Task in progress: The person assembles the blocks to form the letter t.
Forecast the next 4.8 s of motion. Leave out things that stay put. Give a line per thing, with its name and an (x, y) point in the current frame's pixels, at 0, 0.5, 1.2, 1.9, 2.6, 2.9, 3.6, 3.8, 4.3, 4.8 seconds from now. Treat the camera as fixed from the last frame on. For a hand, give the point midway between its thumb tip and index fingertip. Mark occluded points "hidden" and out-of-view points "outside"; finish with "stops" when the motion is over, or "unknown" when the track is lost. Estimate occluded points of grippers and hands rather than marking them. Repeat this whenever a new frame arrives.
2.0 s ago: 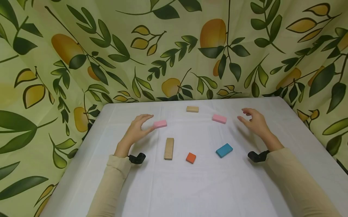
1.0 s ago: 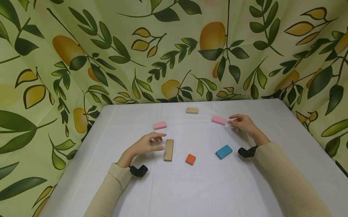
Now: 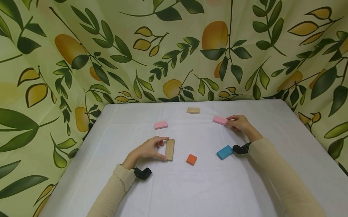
long wooden block: (170, 150) (170, 150) (170, 148) (176, 143) (183, 139) (186, 138) (192, 139) stops
left hand: (169, 150) (169, 151) (170, 150) (176, 144) (183, 140) (186, 139) (192, 139) stops

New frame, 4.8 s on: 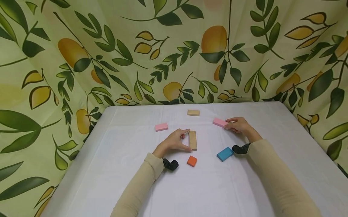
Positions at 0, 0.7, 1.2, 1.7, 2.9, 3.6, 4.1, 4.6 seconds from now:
pink block: (220, 122) (220, 123) (221, 123) (220, 122) (217, 123) (213, 124) (210, 125) (206, 126)
right hand: (228, 124) (227, 125) (228, 124) (227, 123) (224, 123) (219, 124) (216, 125) (213, 126)

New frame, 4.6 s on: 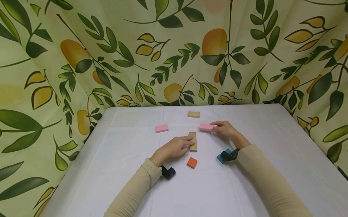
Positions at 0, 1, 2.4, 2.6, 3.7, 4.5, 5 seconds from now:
pink block: (207, 127) (201, 128) stops
left hand: (193, 147) (192, 146) (193, 147) (193, 147) (193, 146) (189, 144) (186, 142)
right hand: (213, 127) (207, 129) (205, 131) (206, 130) (203, 132) (197, 138) (196, 140)

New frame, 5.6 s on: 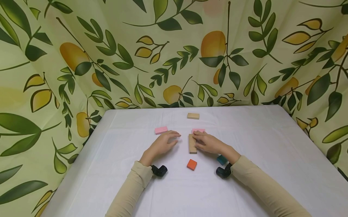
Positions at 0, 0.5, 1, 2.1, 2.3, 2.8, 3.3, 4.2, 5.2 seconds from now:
left hand: (181, 139) (176, 137) (172, 134) (163, 132) (161, 131) stops

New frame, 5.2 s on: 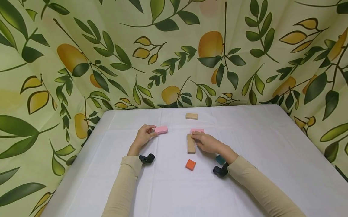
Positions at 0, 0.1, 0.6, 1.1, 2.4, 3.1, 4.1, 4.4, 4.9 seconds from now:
pink block: (162, 130) (162, 130) (163, 130) (164, 130) (169, 130) (171, 130) (175, 129) (176, 130) (178, 130)
left hand: (158, 131) (158, 131) (159, 132) (161, 132) (166, 131) (169, 131) (173, 131) (174, 131) (176, 131)

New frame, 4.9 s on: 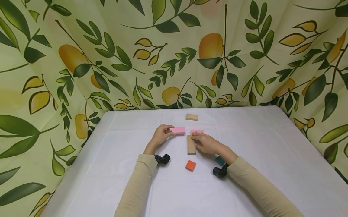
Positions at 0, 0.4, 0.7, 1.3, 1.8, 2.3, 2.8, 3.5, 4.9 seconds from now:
left hand: (176, 132) (178, 132) (179, 132) (180, 132) (182, 133) (182, 133) stops

